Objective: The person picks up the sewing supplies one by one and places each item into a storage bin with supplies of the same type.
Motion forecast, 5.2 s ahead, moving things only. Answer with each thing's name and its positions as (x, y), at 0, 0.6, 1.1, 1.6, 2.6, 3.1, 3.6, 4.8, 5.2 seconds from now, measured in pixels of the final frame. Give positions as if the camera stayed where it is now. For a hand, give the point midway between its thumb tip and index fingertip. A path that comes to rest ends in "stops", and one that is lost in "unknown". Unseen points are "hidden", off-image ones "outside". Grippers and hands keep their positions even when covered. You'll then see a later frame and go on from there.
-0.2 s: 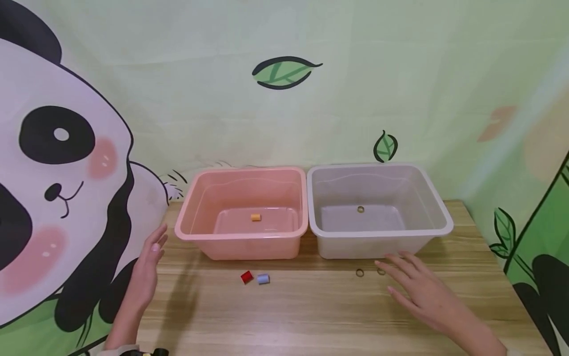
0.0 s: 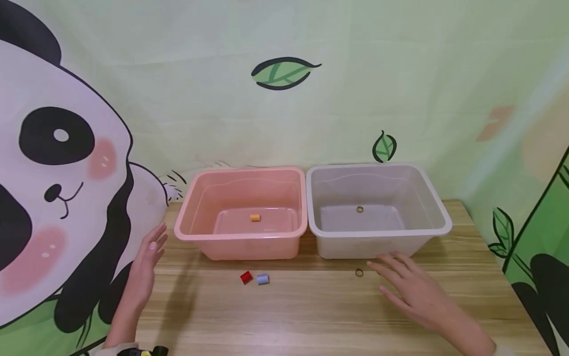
left hand: (168, 228) (166, 224) (168, 223) (176, 223) (187, 219) stops
right hand: (362, 267) (351, 268) (342, 267) (328, 265) (320, 267) (309, 267) (293, 270) (267, 266) (265, 264)

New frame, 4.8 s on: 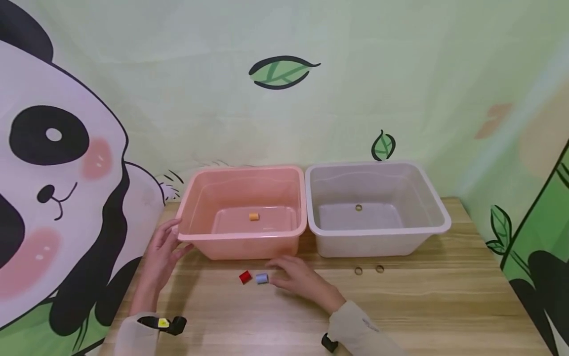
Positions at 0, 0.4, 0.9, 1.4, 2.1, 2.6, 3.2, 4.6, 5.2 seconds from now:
light blue thread spool: (262, 279) (262, 279) (261, 279) (262, 277) (262, 277) (262, 275) (263, 273) (272, 274) (277, 271)

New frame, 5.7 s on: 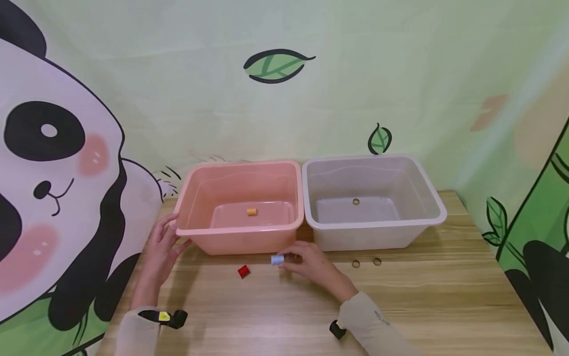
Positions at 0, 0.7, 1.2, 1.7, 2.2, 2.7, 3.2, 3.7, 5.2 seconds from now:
light blue thread spool: (277, 260) (281, 259) (282, 257) (279, 258) (279, 257) (277, 255) (278, 252) (278, 246) (276, 235)
right hand: (277, 255) (280, 254) (281, 252) (279, 253) (279, 251) (278, 250) (277, 247) (277, 242) (277, 232)

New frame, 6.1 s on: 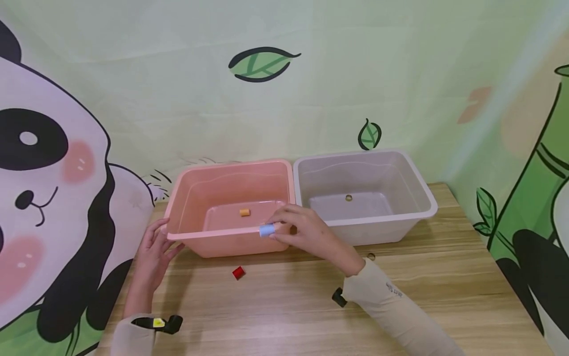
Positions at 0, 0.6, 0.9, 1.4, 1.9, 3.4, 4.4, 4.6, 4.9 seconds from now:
light blue thread spool: (268, 230) (268, 226) (269, 221) (270, 216) (269, 214) (266, 206) (262, 200) (261, 197) (259, 196)
right hand: (268, 228) (268, 224) (269, 219) (270, 214) (269, 212) (266, 206) (263, 199) (262, 197) (260, 194)

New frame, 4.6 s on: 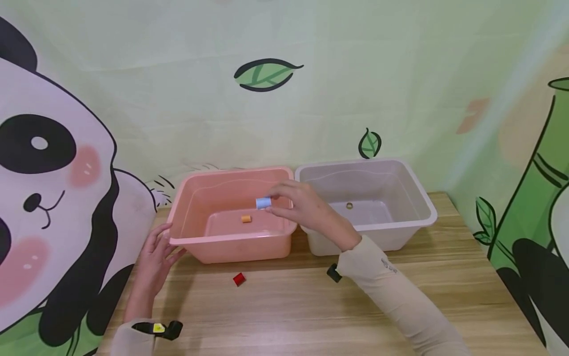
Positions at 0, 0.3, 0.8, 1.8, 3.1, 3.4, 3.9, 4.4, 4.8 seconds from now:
light blue thread spool: (263, 203) (261, 201) (259, 198) (259, 188) (264, 170) (261, 170) (258, 170) stops
right hand: (265, 202) (263, 200) (261, 198) (261, 189) (265, 172) (262, 172) stops

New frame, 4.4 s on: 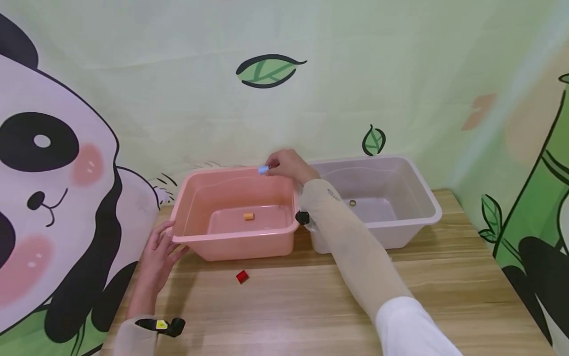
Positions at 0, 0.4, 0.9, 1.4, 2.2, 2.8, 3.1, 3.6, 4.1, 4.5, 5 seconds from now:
light blue thread spool: (263, 170) (261, 172) (260, 170) (259, 170) (257, 207) stops
right hand: (264, 173) (262, 174) (261, 172) (260, 171) (261, 171) (260, 170) (259, 167) (257, 169) (257, 173) (257, 180) (255, 189)

